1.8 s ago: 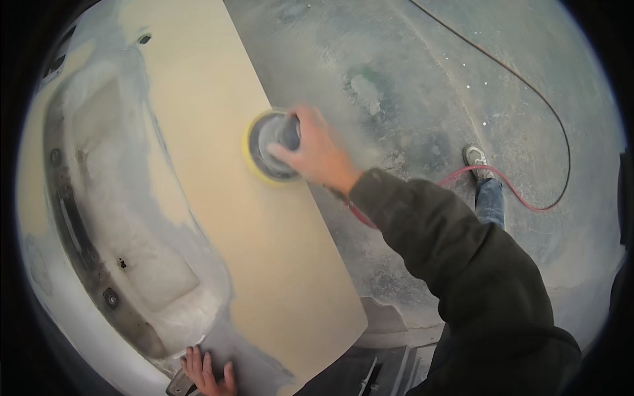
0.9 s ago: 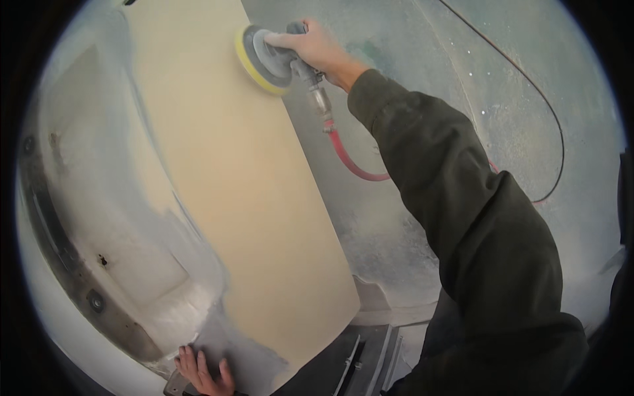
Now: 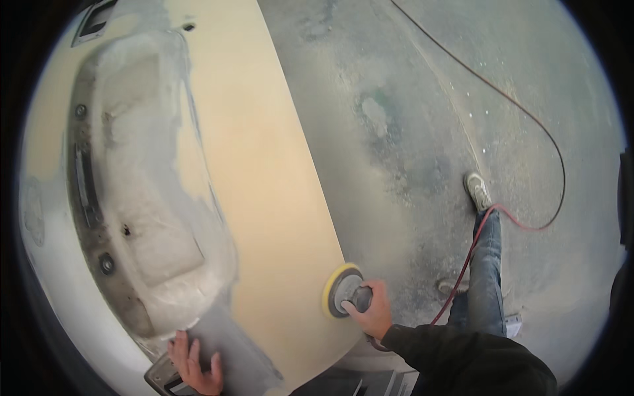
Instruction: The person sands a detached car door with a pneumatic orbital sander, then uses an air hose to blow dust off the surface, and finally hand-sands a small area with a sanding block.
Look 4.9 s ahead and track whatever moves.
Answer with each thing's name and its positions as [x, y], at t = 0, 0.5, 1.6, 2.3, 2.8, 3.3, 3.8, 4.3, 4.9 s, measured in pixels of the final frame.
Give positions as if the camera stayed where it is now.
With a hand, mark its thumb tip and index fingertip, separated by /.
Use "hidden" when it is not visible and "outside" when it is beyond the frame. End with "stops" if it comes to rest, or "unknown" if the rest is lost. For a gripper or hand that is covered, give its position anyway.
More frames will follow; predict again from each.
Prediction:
pneumatic orbital sander with yellow pad: [349, 292] [302, 103] [212, 73] [248, 198] [214, 44] [153, 52] [147, 123] [168, 221] [146, 83]
red air hose: [461, 275] [453, 133] [383, 32] [405, 28] [341, 29] [391, 82] [399, 102] [444, 161] [387, 95]
left hand: [212, 357]/[194, 342] [235, 352]/[218, 341] [333, 25]/[333, 46] [408, 129]/[403, 124] [335, 15]/[315, 44] [450, 124]/[459, 133] [463, 154]/[476, 161] [477, 186]/[496, 194] [456, 142]/[482, 160]
right hand: [346, 303]/[364, 285] [302, 119]/[320, 73] [223, 74]/[203, 51] [280, 219]/[239, 204] [218, 43]/[203, 25] [166, 50]/[145, 35] [168, 120]/[132, 111] [198, 215]/[161, 228] [160, 84]/[136, 65]

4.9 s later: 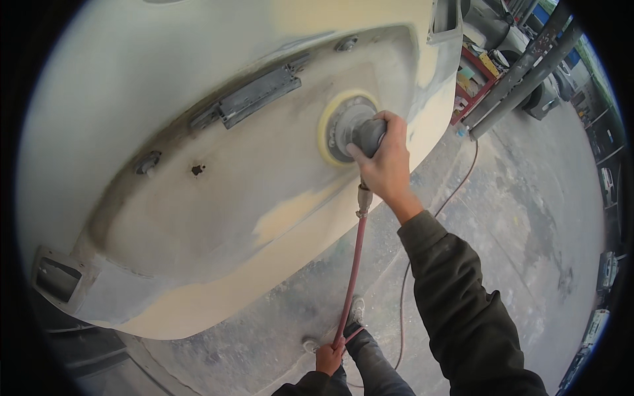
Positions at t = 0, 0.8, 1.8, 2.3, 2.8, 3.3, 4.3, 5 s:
pneumatic orbital sander with yellow pad: [357, 130] [350, 130] [349, 159] [253, 175] [283, 145] [284, 169] [203, 220] [229, 244]
red air hose: [353, 282] [341, 298] [343, 311] [338, 311] [345, 304] [343, 311] [346, 323] [355, 337]
left hand: [344, 338]/[341, 353] [344, 355]/[339, 370] [344, 383]/[337, 382] [349, 376]/[349, 386] [350, 373]/[347, 381] [344, 376]/[343, 387] [343, 383]/[340, 390] [349, 392]/outside
right hand: [353, 148]/[379, 116] [344, 151]/[371, 119] [344, 177]/[368, 147] [262, 204]/[271, 166] [286, 171]/[309, 128] [286, 189]/[306, 152] [233, 240]/[205, 217] [246, 270]/[233, 238]

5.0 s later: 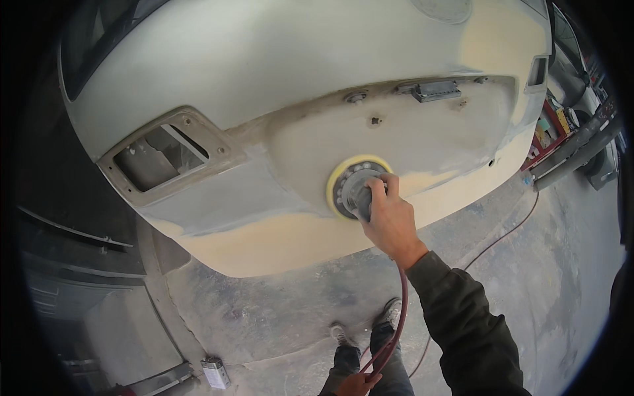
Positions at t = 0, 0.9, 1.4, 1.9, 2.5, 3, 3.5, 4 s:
pneumatic orbital sander with yellow pad: [361, 189] [306, 221] [356, 231] [452, 195] [478, 181] [410, 214] [451, 200] [362, 246]
red air hose: [401, 322] [373, 340] [377, 369] [380, 303] [417, 252] [325, 320] [373, 265] [286, 339]
left hand: [375, 373]/[369, 380] [373, 395]/outside [365, 386]/[355, 389] [374, 338]/[361, 341] [417, 258]/[411, 266] [333, 287]/[327, 298] [378, 274]/[367, 281] [285, 311]/[281, 319]
right hand: [363, 216]/[369, 184] [306, 240]/[320, 209] [355, 259]/[359, 233] [444, 200]/[464, 198] [477, 187]/[490, 184] [398, 224]/[420, 219] [449, 203]/[464, 205] [350, 253]/[371, 254]

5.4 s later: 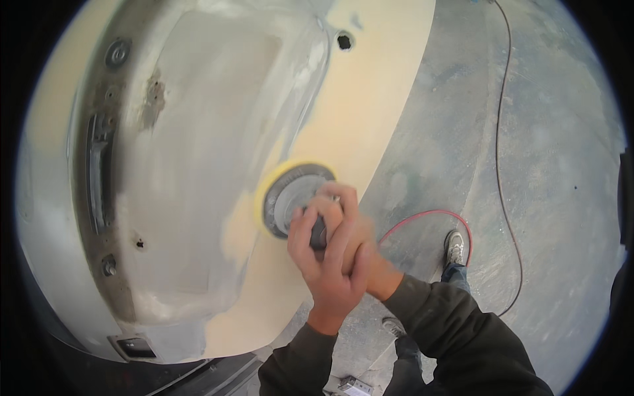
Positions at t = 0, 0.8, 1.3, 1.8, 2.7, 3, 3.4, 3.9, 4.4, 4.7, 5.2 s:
pneumatic orbital sander with yellow pad: [302, 203] [340, 166] [394, 108] [398, 118] [289, 306] [267, 298] [317, 225] [378, 97] [375, 83] [374, 32] outside
red air hose: [421, 214] [444, 148] [474, 133] [468, 185] [366, 276] [376, 278] [436, 223] [481, 159] [493, 138] [503, 109] [556, 50]
left hand: [361, 248]/[344, 221] [398, 210]/[380, 184] [448, 132]/[445, 101] [442, 162]/[441, 131] [322, 337]/[315, 325] [308, 336]/[297, 317] [368, 275]/[361, 250] [425, 172]/[415, 137] [442, 161]/[410, 119] [453, 94]/[410, 54] outside
right hand: [306, 240]/[307, 202] [336, 213]/[334, 180] [399, 133]/[409, 111] [393, 135]/[419, 115] [299, 316]/[296, 306] [278, 315]/[274, 303] [324, 244]/[334, 219] [369, 118]/[400, 89] [367, 110]/[390, 81] [368, 61]/[385, 39] outside

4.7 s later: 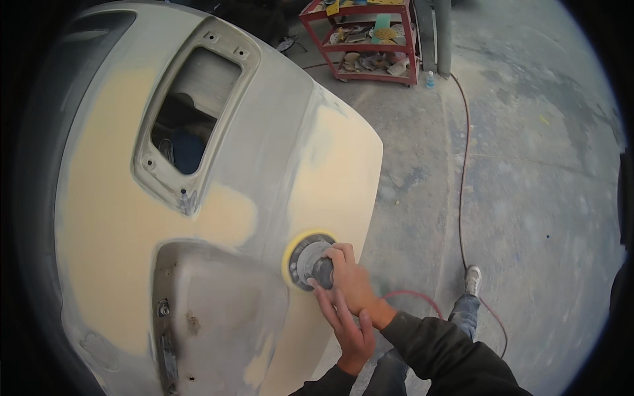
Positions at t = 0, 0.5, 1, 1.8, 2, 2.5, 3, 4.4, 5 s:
pneumatic orbital sander with yellow pad: [314, 262] [334, 152] [321, 202] [318, 195] [304, 254] [335, 178] [322, 265] [348, 246] [334, 307]
red air hose: [413, 294] [457, 262] [419, 202] [432, 283] [395, 256] [436, 276] [398, 250] [408, 251] [393, 268]
left hand: [364, 312]/[336, 288] [389, 191]/[355, 173] [385, 234]/[336, 234] [383, 227]/[329, 220] [369, 288]/[318, 286] [395, 211]/[345, 197] [382, 298]/[331, 297] [418, 364]/[397, 355] [402, 393]/[382, 385]
right hand: [313, 280]/[325, 255] [335, 166]/[344, 141] [334, 221]/[323, 202] [327, 213]/[331, 187] [320, 274]/[313, 252] [338, 193]/[348, 168] [326, 286]/[330, 268] [346, 263]/[361, 238] [335, 325]/[343, 310]

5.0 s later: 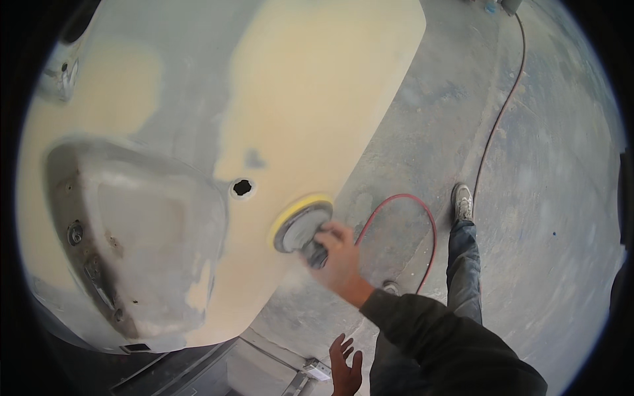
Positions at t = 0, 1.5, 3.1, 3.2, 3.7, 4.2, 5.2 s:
pneumatic orbital sander with yellow pad: [305, 229] [318, 229] [371, 115] [384, 103] [424, 63] [445, 55] outside
red air hose: [396, 196] [397, 238] [455, 306] [465, 295] [490, 184] [463, 233] [447, 181]
left hand: [361, 352]/[342, 335] [330, 361]/[317, 347] [372, 331]/[351, 315] [379, 328]/[356, 311] [464, 242]/[426, 220] [494, 206]/[481, 203] [481, 105]/[457, 97]
right hand: [302, 254]/[315, 237] [311, 243]/[337, 229] [364, 149]/[389, 112] [379, 134]/[405, 99] [433, 95]/[452, 53] [454, 79]/[461, 34] [383, 31]/outside

